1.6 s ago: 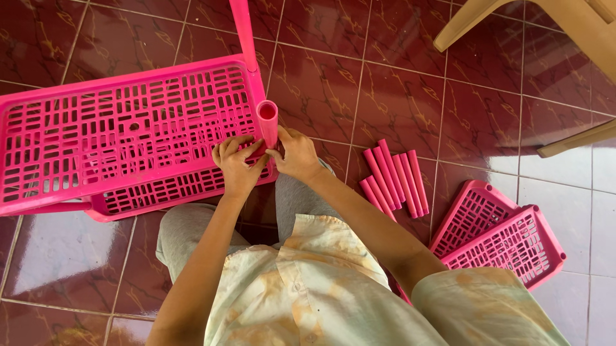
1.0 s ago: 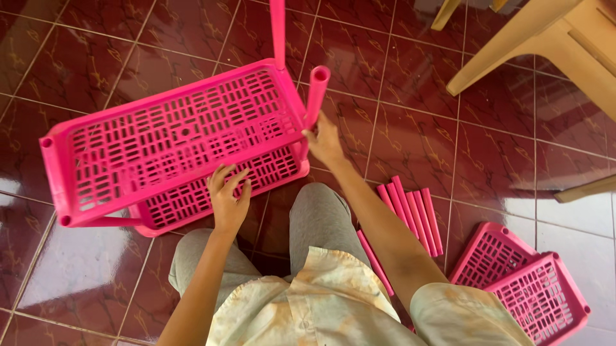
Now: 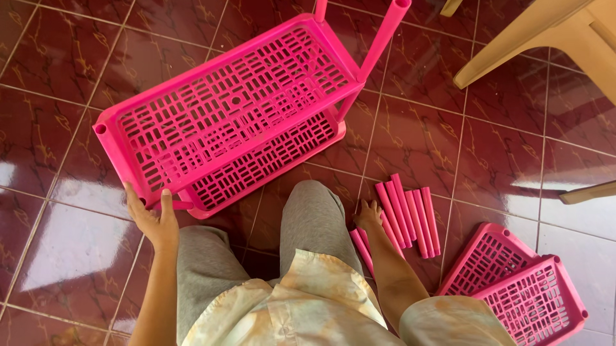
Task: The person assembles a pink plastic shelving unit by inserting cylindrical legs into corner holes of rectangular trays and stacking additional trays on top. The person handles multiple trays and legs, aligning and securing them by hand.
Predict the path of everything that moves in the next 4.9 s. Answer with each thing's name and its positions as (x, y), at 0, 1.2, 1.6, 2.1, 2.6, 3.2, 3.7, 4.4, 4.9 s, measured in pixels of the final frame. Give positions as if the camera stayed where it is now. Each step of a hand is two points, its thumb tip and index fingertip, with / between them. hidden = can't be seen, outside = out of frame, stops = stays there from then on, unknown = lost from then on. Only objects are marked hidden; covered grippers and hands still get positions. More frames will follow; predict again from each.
pink plastic shelf rack: (237, 113) (259, 116) (253, 115) (253, 116) (260, 124) (260, 120) (261, 118) (264, 122) (266, 118)
pink cylindrical leg: (381, 40) hidden hidden (366, 43) (367, 36) (367, 34) (369, 32) (374, 24) (385, 22)
pink cylindrical leg: (370, 245) (375, 245) (322, 197) (195, 187) (179, 160) (167, 136) (139, 141) (93, 156) (104, 155)
left hand: (168, 194)/(128, 186) (220, 207)/(180, 201) (222, 212)/(187, 203) (178, 230)/(184, 211) (149, 192)/(141, 185) (167, 184)/(140, 165) (166, 184)/(141, 167) (169, 189)/(144, 169) (172, 189)/(150, 170)
right hand: (351, 218)/(364, 196) (367, 222)/(369, 205) (324, 180)/(332, 155) (231, 137)/(230, 122) (172, 174)/(172, 169) (168, 162)/(168, 155) (150, 171)/(149, 157) (145, 181)/(142, 168) (146, 175)/(158, 163)

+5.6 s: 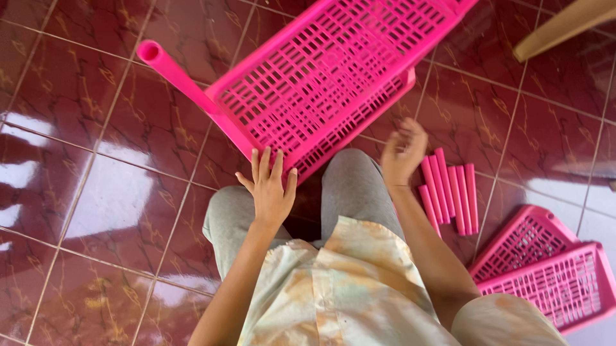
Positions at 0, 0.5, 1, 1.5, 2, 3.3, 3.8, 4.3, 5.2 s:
pink plastic shelf rack: (337, 62) (330, 82) (342, 79) (354, 67) (337, 68) (333, 63) (336, 61) (337, 73) (339, 69)
pink cylindrical leg: (180, 80) (179, 75) (196, 71) (187, 64) (187, 72) (185, 62) (188, 65) (190, 68) (194, 65)
pink cylindrical leg: hidden (407, 208) (415, 218) (400, 148) (319, 119) (295, 137) (271, 146) (269, 154) (269, 152)
left hand: (294, 173)/(277, 150) (301, 174)/(280, 146) (299, 172)/(276, 151) (332, 180)/(335, 163) (280, 155)/(281, 152) (269, 165)/(258, 147) (274, 172)/(263, 154) stops
right hand: (395, 135)/(407, 123) (399, 189)/(418, 175) (409, 188)/(411, 180) (421, 109)/(418, 91) (293, 139)/(289, 123) (276, 165)/(274, 150) (273, 170)/(270, 150) (270, 174)/(273, 153) (265, 173)/(266, 149)

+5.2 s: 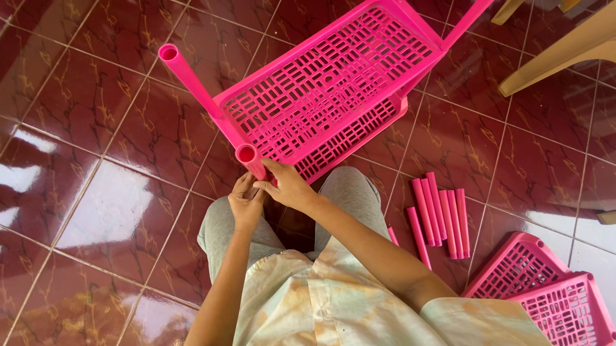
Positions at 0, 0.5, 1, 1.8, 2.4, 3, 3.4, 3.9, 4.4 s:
pink plastic shelf rack: (329, 91) (304, 91) (291, 103) (299, 102) (298, 94) stops
pink cylindrical leg: (468, 21) (454, 28) (441, 89) (466, 96) (468, 101) stops
pink cylindrical leg: (193, 84) (156, 47) (143, 30) (148, 14) (180, 31) stops
pink cylindrical leg: (252, 162) (185, 129) (136, 108) (159, 105) (209, 132) stops
pink perforated plastic tray: (549, 317) (549, 317) (549, 317) (549, 317) (549, 317) (567, 330) (561, 328) (613, 328) outside
left hand: (265, 184)/(257, 169) (217, 159)/(204, 150) (236, 141)/(227, 137) (281, 160)/(275, 127) (366, 199)/(377, 179) (380, 209)/(389, 197) (381, 210)/(390, 199) (390, 204)/(399, 195) (386, 191)/(398, 172)
right hand: (255, 185)/(258, 163) (317, 129)/(314, 108) (296, 148)/(283, 132) (320, 141)/(315, 129) (452, 260)/(493, 280) (444, 290)/(475, 304) (445, 290)/(470, 303) (464, 293)/(482, 301) (449, 226)/(468, 225)

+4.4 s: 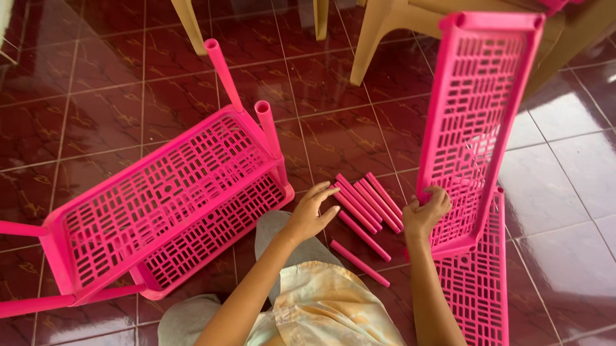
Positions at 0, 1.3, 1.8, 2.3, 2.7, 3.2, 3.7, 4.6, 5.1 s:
pink plastic shelf rack: (171, 200) (171, 200) (171, 200) (184, 196) (111, 207) (104, 194) outside stops
pink cylindrical leg: (269, 130) (269, 130) (269, 130) (257, 137) (178, 163) (132, 204) (70, 224) stops
pink cylindrical leg: (21, 229) hidden hidden hidden hidden outside outside stops
pink cylindrical leg: (37, 305) (37, 305) (37, 305) (4, 254) outside outside outside stops
pink perforated plastic tray: (474, 135) (98, 81) (52, 95) (56, 128) (17, 140) (30, 161) (2, 153) (2, 151) outside
left hand: (336, 211)/(336, 190) (199, 129)/(191, 115) (130, 138)/(84, 112) (92, 168)/(66, 144) (18, 188)/(18, 162) outside outside outside outside
right hand: (417, 201)/(427, 190) (223, 161)/(197, 143) (304, 79)/(325, 47) (252, 130)/(248, 119) (178, 170)/(179, 162) (151, 226)/(141, 192) (119, 98)/(106, 61) (111, 77)/(100, 75) (88, 62)/(72, 52)

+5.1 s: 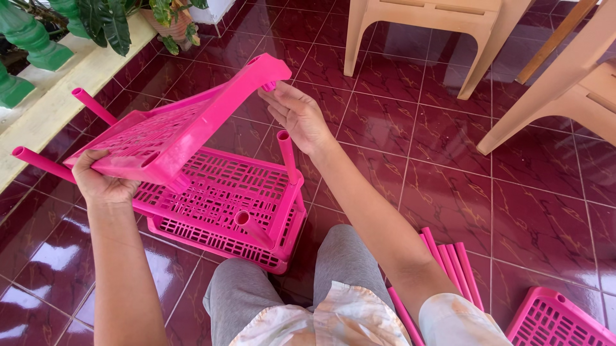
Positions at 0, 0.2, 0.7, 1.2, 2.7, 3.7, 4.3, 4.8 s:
pink perforated plastic tray: (168, 130) (166, 130) (165, 132) (155, 143) (121, 152) (132, 159) (140, 156) (146, 158)
left hand: (101, 151)/(111, 136) (101, 148)/(106, 138) (109, 153)/(113, 150) (109, 163)/(115, 152) (84, 189)/(86, 159) (109, 196)/(105, 171) (119, 191)/(113, 168) (127, 193)/(125, 170)
right hand: (278, 92)/(268, 81) (279, 93)/(270, 80) (275, 99)/(277, 89) (279, 114)/(283, 113) (268, 146)/(268, 140) (274, 152)/(288, 125) (278, 149)/(286, 123) (279, 153)/(293, 123)

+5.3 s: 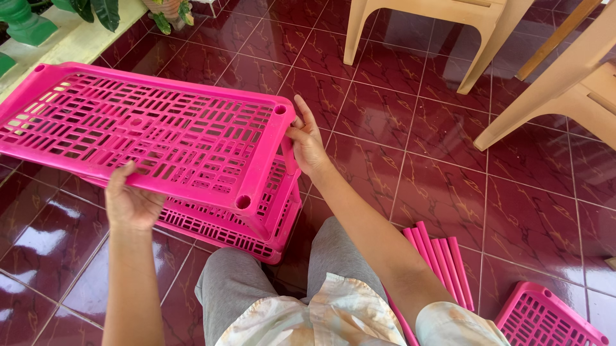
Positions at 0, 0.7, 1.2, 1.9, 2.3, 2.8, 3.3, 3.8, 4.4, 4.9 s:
pink plastic shelf rack: (212, 216) (212, 216) (212, 216) (212, 216) (212, 216) (212, 216) (212, 216) (171, 222) (215, 159) (239, 132)
pink cylindrical leg: (256, 227) (256, 227) (252, 228) (260, 235) (256, 238) (258, 238) (254, 235) (249, 225) (324, 137) (342, 99)
pink cylindrical leg: hidden hidden hidden hidden hidden hidden hidden hidden (93, 189) (138, 176)
pink perforated plastic tray: (137, 124) (135, 133) (126, 132) (143, 138) (136, 142) (137, 144) (134, 143) (125, 141) (193, 100) (229, 74)
left hand: (133, 161)/(140, 160) (197, 186)/(209, 182) (242, 219)/(238, 204) (260, 220)/(247, 209) (256, 225)/(245, 208) (255, 222)/(250, 215) (262, 235)/(252, 219) (230, 207)/(239, 192) (175, 208)/(127, 212) (76, 178)/(97, 160)
right hand: (285, 132)/(295, 98) (285, 116)/(293, 99) (277, 109)/(294, 99) (267, 208)/(236, 205) (259, 207)/(233, 203) (257, 209)/(232, 206) (269, 220)/(235, 209) (242, 237)/(238, 203) (327, 123)/(335, 95) (352, 78)/(360, 49)

